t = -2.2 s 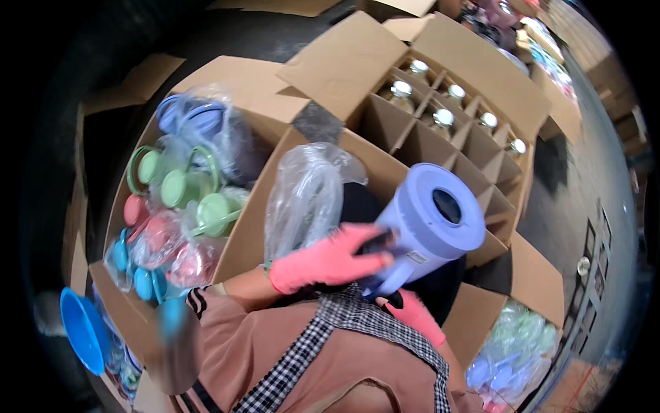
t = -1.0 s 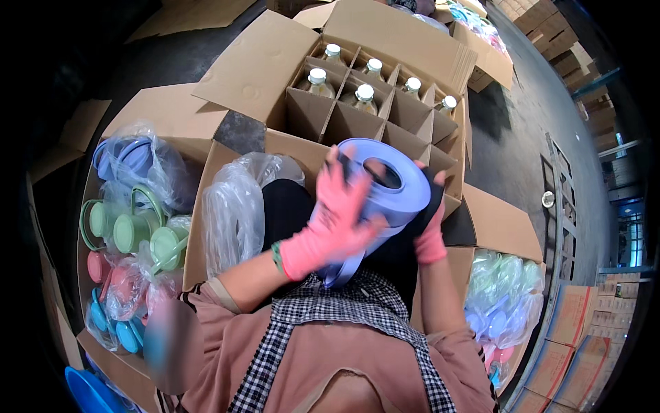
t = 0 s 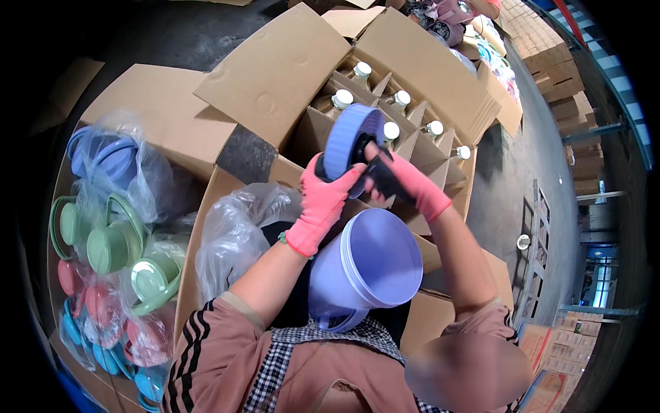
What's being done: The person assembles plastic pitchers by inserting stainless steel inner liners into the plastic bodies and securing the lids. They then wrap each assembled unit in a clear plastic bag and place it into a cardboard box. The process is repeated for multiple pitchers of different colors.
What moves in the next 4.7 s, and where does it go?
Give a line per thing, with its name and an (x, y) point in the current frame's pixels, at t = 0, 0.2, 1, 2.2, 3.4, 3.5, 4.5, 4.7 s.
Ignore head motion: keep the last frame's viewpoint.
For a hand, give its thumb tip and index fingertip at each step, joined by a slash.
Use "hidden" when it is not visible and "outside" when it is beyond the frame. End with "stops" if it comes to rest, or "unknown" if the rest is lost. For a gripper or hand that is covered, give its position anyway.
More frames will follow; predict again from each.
purple plastic pitcher body: (361, 268) (361, 268) (361, 268) (361, 268) (341, 292) (341, 294) (362, 287) (362, 293)
purple round lid with black center: (353, 147) (320, 129) (326, 135) (310, 249) (388, 249) (389, 250) (417, 234) (419, 242)
shiny silver inner liner: (390, 136) (390, 136) (385, 142) (435, 217) hidden hidden hidden hidden
left hand: (356, 163)/(343, 157) (307, 142)/(301, 140) (296, 147)/(299, 141) (341, 223)/(370, 219) (353, 287)/(358, 213) (351, 296)/(359, 215) (384, 206)/(378, 204) (388, 245)/(383, 220)
right hand: (372, 151)/(371, 155) (409, 102)/(406, 116) (375, 137)/(391, 128) (446, 230)/(427, 207) (442, 235)/(408, 215) (438, 245)/(411, 218) (467, 235)/(443, 221) (463, 241)/(442, 225)

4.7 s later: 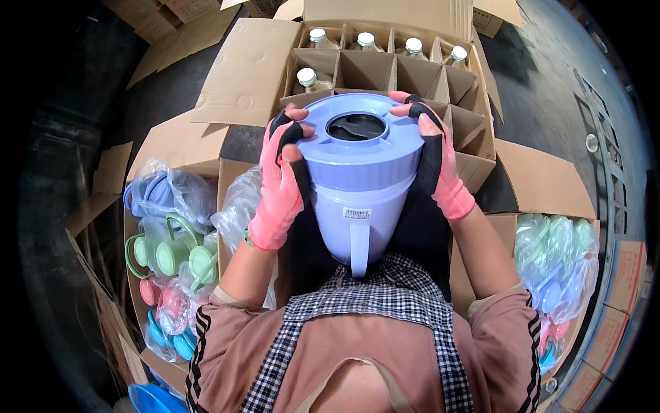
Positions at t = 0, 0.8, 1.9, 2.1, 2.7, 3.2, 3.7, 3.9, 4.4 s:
purple plastic pitcher body: (358, 217) (356, 232) (352, 216) (350, 214) (354, 234) (355, 230) (353, 220) (352, 216) (341, 212)
purple round lid with black center: (358, 134) (358, 147) (353, 135) (349, 133) (353, 152) (356, 147) (354, 142) stops
left hand: (298, 143)/(310, 130) (333, 220)/(328, 158) (274, 118)/(300, 110) (280, 118)/(302, 108) (320, 222)/(313, 145) (329, 213)/(325, 156) (316, 150)/(310, 119) (289, 131)/(285, 109) (307, 130)/(311, 112)
right hand: (423, 116)/(396, 112) (398, 213)/(398, 154) (420, 94)/(387, 94) (415, 101)/(391, 98) (398, 212)/(393, 151) (396, 203)/(391, 157) (415, 109)/(396, 92) (441, 112)/(426, 95) (423, 119)/(399, 117)

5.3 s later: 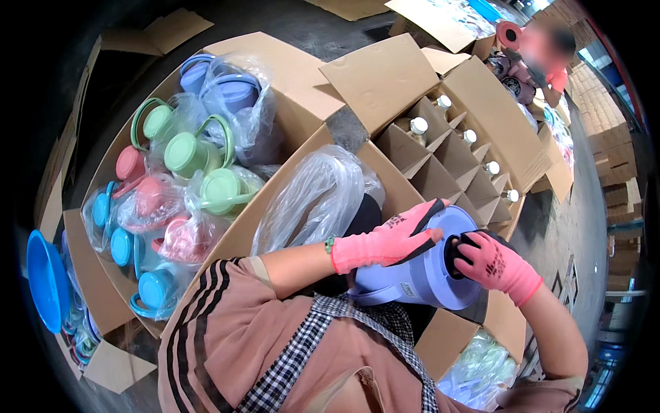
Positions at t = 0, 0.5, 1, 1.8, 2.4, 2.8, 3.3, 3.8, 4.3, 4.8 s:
purple plastic pitcher body: (397, 277) (392, 259) (433, 282) (433, 282) (433, 282) (407, 267) (426, 209) (392, 215) (307, 182) (261, 171)
purple round lid with black center: (452, 258) (444, 247) (439, 248) (431, 251) (431, 251) (429, 236) (464, 105) (424, 106) (281, 33) hidden
clear plastic bag: (315, 196) (314, 190) (463, 167) (501, 189) (471, 221) (440, 210) (453, 145) (400, 176) (324, 118) (203, 147)
left hand: (440, 233)/(442, 201) (358, 236)/(340, 189) (437, 285)/(461, 231) (382, 173)/(394, 165) (336, 263)/(352, 259) (356, 296)/(356, 275) (383, 187)/(385, 171) (339, 233)/(343, 217) (259, 220)/(273, 204) (194, 148)/(214, 147)
right hand: (464, 272)/(458, 263) (452, 263)/(461, 246) (474, 245)/(479, 212) (476, 264)/(482, 249) (444, 290)/(445, 274) (423, 254)/(423, 238) (415, 271)/(427, 251) (397, 314)/(400, 304) (403, 317)/(397, 288) (440, 141)/(415, 131)

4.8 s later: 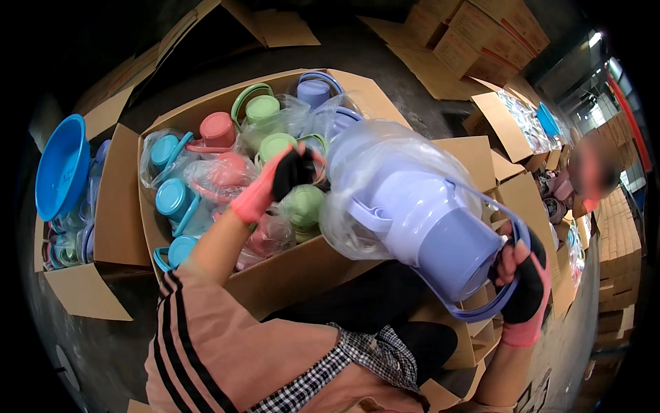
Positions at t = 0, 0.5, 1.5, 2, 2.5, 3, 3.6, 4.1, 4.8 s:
purple plastic pitcher body: (423, 217) (393, 152) (361, 183) stops
clear plastic bag: (382, 176) (330, 137) (344, 190) stops
purple plastic pitcher body: (343, 122) (343, 122) (343, 122) (345, 135) (434, 121) (521, 260) (448, 292) (418, 293) (428, 299)
clear plastic bag: (332, 124) (332, 124) (332, 124) (343, 141) (489, 149) (562, 309) (490, 315) (429, 342) (412, 367)
left hand: (310, 157)/(322, 165) (332, 191)/(343, 167) (278, 167)/(265, 160) (342, 128)/(336, 110) (438, 80)/(444, 58) (601, 275)/(627, 233) (547, 310)/(553, 266) (371, 332)/(382, 295) (366, 339)/(390, 304)
right hand: (521, 240)/(504, 229) (497, 76)/(474, 81) (409, 206)/(430, 189) (413, 280)/(425, 269) (417, 293)/(438, 276) (487, 282)/(480, 264) (432, 310)/(425, 296) (454, 333)/(447, 317) (536, 379)/(570, 326)

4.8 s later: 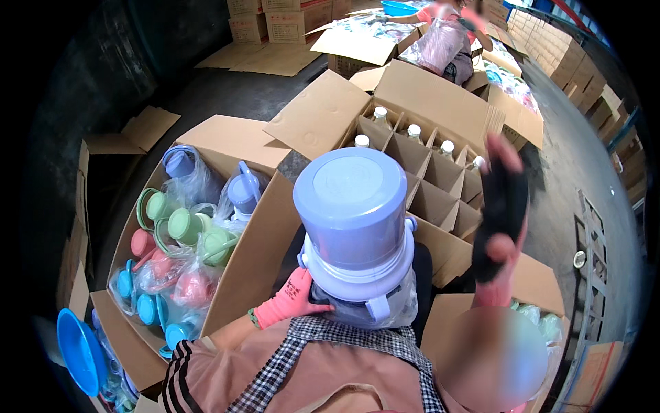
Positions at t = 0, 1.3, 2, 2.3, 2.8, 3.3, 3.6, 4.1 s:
purple plastic pitcher body: (356, 237) (420, 249) (434, 252) (483, 225) (414, 229) (409, 251) (375, 247) (375, 245)
purple round lid with black center: hidden (333, 243) (334, 270) (430, 149) (468, 176) (450, 197) (390, 186) (394, 185)
clear plastic bag: (376, 308) (355, 241) (371, 254) (357, 228) (346, 278) (339, 283) (344, 287) (344, 287)
left hand: (330, 309)/(323, 266) (405, 318)/(411, 308) (340, 265)/(346, 238) (309, 243)/(318, 233) (286, 248)/(292, 244) (349, 292)/(346, 262) (330, 202)/(329, 184) (394, 218)/(390, 173)
right hand: (463, 244)/(480, 141) (491, 240)/(520, 209) (447, 285)/(442, 260) (535, 229)/(544, 221) (386, 286)/(398, 286) (376, 315)/(388, 307) (355, 296)/(361, 290) (442, 200)/(439, 184)

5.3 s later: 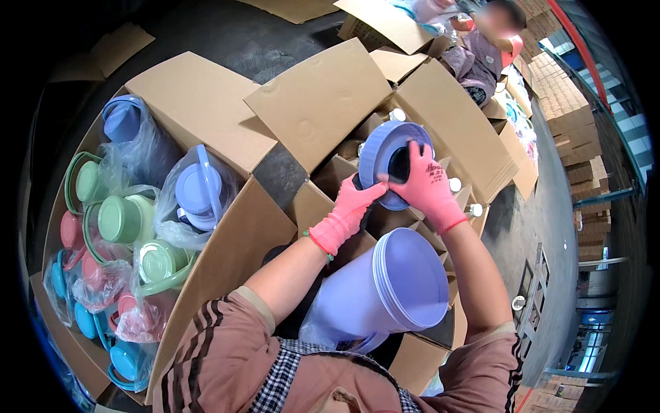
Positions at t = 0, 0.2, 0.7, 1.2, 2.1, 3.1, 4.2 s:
purple plastic pitcher body: (376, 291) (376, 291) (376, 291) (376, 291) (376, 291) (376, 291) (346, 317)
purple round lid with black center: (395, 164) (354, 137) (308, 124) (330, 132) (354, 200) (460, 219) (415, 279)
shiny silver inner liner: hidden hidden (355, 165) (419, 146) (463, 239) (423, 289) hidden
left hand: (383, 184)/(380, 175) (350, 156)/(340, 149) (306, 144)/(299, 137) (304, 142)/(320, 135) (390, 190)/(408, 206) (434, 222)/(460, 161) (360, 314)/(398, 276)
right hand: (387, 179)/(408, 148) (414, 125)/(404, 144) (349, 170)/(361, 149) (453, 140)/(464, 138) (475, 252)/(469, 222) (513, 225)/(476, 206) (405, 328)/(435, 295)

